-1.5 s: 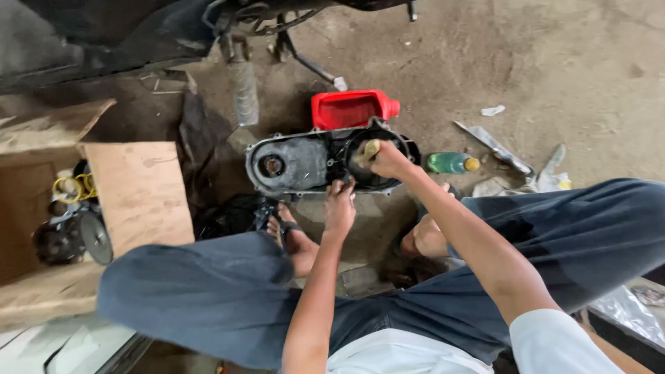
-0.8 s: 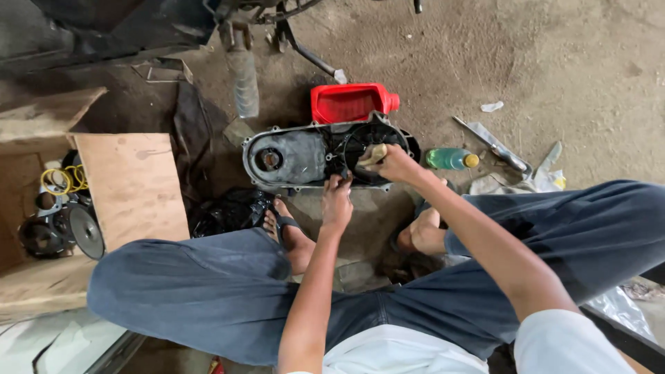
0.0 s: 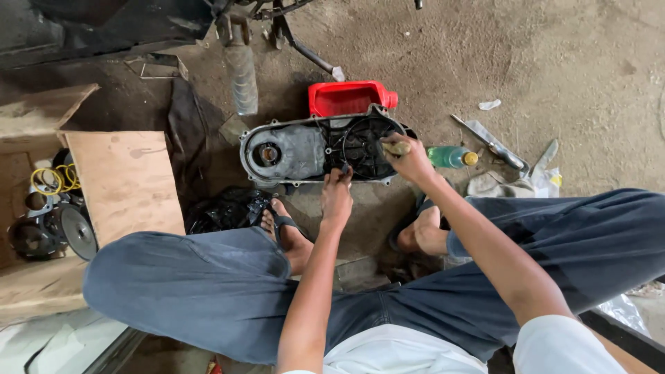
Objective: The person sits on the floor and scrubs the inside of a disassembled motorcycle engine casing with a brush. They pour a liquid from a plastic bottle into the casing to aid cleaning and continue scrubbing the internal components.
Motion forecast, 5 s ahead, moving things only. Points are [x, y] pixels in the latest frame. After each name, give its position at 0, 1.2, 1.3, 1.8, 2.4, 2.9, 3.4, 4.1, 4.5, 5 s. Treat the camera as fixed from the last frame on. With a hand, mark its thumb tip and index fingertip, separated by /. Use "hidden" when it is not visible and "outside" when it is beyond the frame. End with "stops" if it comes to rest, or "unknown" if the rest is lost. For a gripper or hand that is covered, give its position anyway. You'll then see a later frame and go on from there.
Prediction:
wooden-handled paintbrush: [395, 148] [389, 137] [383, 142] [378, 125] [367, 145] [365, 147] [362, 136] [369, 140] [373, 146] [362, 141]
left hand: [347, 186]/[351, 172] [350, 188]/[351, 172] [350, 188]/[350, 172] [351, 188]/[352, 173] [350, 194]/[352, 175] [350, 196]/[352, 174] stops
right hand: [383, 153]/[381, 142] [379, 139]/[384, 126] [373, 152]/[377, 139] [363, 133]/[364, 127] [359, 149]/[362, 143] [357, 154]/[359, 140] [354, 148]/[358, 134] [363, 155]/[370, 138] [367, 159]/[365, 151] [357, 159]/[365, 148]

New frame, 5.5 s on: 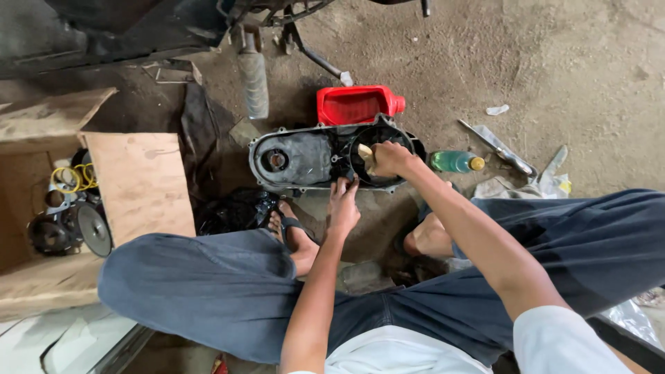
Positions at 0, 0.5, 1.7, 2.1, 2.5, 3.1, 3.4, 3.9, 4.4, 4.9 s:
wooden-handled paintbrush: [367, 155] [378, 150] [392, 142] [396, 146] [395, 139] [399, 143] [398, 146] [393, 143] [388, 148] [383, 135]
right hand: [377, 172]/[378, 161] [376, 164]/[380, 155] [383, 166]/[401, 156] [383, 160]/[392, 149] [398, 154]/[402, 145] [390, 154]/[402, 142] [387, 156]/[395, 144] [382, 146]/[388, 139] [381, 160]/[383, 148] [376, 144]/[382, 129]

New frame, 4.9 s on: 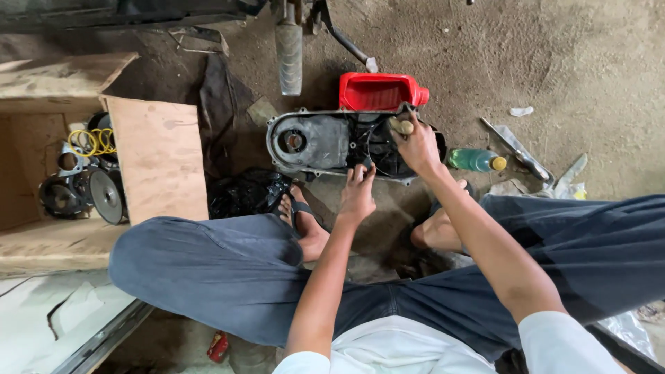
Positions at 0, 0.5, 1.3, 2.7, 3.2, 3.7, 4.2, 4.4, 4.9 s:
wooden-handled paintbrush: [400, 127] [395, 134] [403, 136] [408, 139] [406, 137] [409, 137] [410, 138] [426, 126] [421, 136]
right hand: [392, 135]/[400, 120] [390, 143]/[397, 132] [393, 143]/[398, 127] [396, 151]/[407, 142] [394, 145]/[399, 132] [398, 154]/[411, 144] [400, 154]/[414, 144] [409, 132]/[421, 131] [405, 139]/[417, 144]

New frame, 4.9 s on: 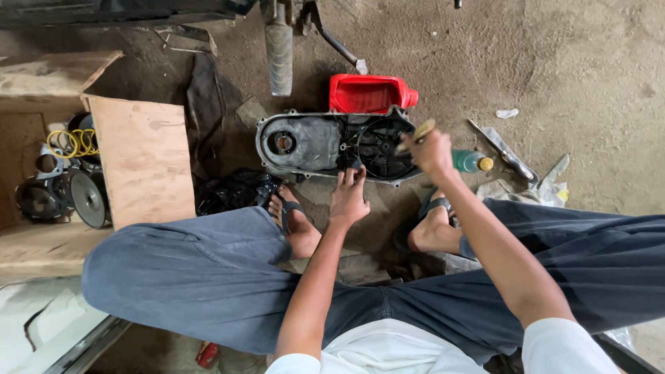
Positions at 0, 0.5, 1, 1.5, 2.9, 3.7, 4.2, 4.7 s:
wooden-handled paintbrush: [414, 138] [415, 135] [412, 129] [408, 144] [388, 150] [384, 143] [389, 150] [388, 155]
left hand: [365, 204]/[362, 169] [366, 202]/[363, 168] [365, 201]/[362, 167] [369, 202]/[364, 168] [366, 205]/[364, 170] [361, 204]/[361, 174] [361, 199]/[363, 176] [356, 184]/[352, 178]
right hand: [397, 141]/[409, 146] [402, 134]/[416, 140] [402, 130]/[413, 134] [400, 141]/[406, 140] [384, 145]/[389, 138] [371, 148]/[373, 134] [382, 168]/[387, 154] [384, 165]/[385, 157]

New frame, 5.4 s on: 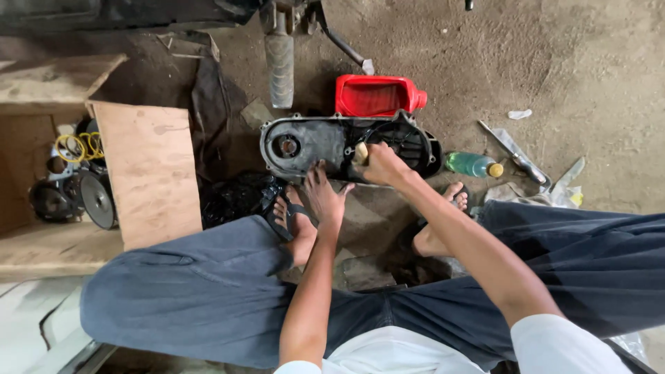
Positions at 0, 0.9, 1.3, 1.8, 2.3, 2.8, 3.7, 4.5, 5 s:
wooden-handled paintbrush: [361, 156] [365, 157] [381, 142] [373, 136] [364, 121] [371, 138] [405, 138] [404, 148] [410, 140]
right hand: [354, 173]/[356, 162] [357, 169]/[359, 161] [372, 147]/[376, 142] [362, 142]/[367, 136] [353, 134]/[353, 130] [363, 141]/[366, 133] [399, 137]/[404, 133] [398, 146]/[403, 143] [404, 143]/[407, 138]

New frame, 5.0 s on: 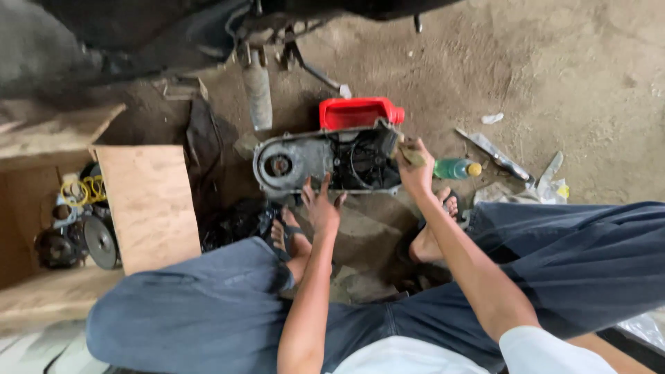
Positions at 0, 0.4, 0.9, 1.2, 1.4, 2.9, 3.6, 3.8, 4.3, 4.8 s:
wooden-handled paintbrush: [402, 150] [393, 152] [379, 146] [359, 150] [393, 149] [352, 173] [395, 149] [403, 145] [402, 143] [400, 122]
left hand: [347, 196]/[330, 175] [347, 194]/[332, 175] [348, 197]/[348, 187] [350, 196]/[348, 189] [349, 195]/[348, 189] [344, 196]/[332, 193] [342, 199]/[327, 201] [347, 193]/[321, 194] [339, 191]/[339, 191] [344, 191]/[344, 191]
right hand: [396, 153]/[399, 147] [387, 150]/[392, 144] [372, 141]/[377, 138] [354, 148]/[361, 142] [384, 142]/[393, 139] [347, 180]/[348, 175] [384, 157]/[395, 153] [394, 151]/[397, 147] [392, 151]/[400, 148] [391, 136]/[403, 137]

